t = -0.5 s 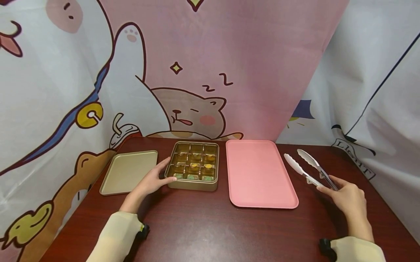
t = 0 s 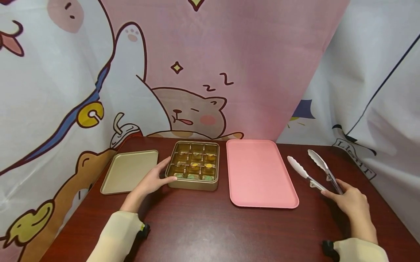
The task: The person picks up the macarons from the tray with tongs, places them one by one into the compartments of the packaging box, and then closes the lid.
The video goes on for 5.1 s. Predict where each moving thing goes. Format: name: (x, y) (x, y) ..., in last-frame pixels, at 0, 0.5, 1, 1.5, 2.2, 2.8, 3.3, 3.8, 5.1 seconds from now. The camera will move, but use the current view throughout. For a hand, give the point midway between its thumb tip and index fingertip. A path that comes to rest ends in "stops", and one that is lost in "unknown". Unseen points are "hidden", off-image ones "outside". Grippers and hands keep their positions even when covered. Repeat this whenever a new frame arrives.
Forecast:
square gold tin lid: (131, 172) (131, 172) (131, 172) (131, 172) (131, 172) (132, 173) (133, 178) (132, 181) (138, 162)
left hand: (177, 167) (177, 167) (162, 163) (139, 163) (112, 172) (109, 182) (109, 185) (108, 186) (112, 167)
right hand: (337, 184) (335, 180) (300, 168) (253, 162) (182, 184) (159, 197) (157, 194) (155, 196) (171, 174)

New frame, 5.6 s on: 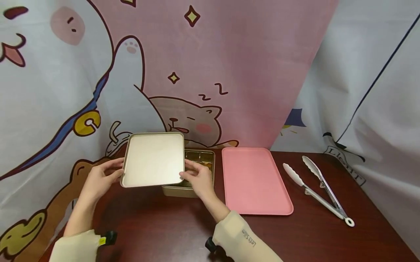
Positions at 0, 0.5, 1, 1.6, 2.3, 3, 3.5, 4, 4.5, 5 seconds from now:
square gold tin lid: (154, 159) (173, 151) (185, 146) (192, 141) (191, 140) (188, 156) (189, 159) (189, 163) (189, 168) (189, 167)
left hand: (127, 164) (148, 157) (160, 151) (167, 147) (165, 148) (164, 148) (168, 154) (169, 161) (169, 166) (170, 167)
right hand: (185, 167) (205, 160) (217, 157) (225, 154) (227, 151) (222, 155) (218, 161) (217, 164) stops

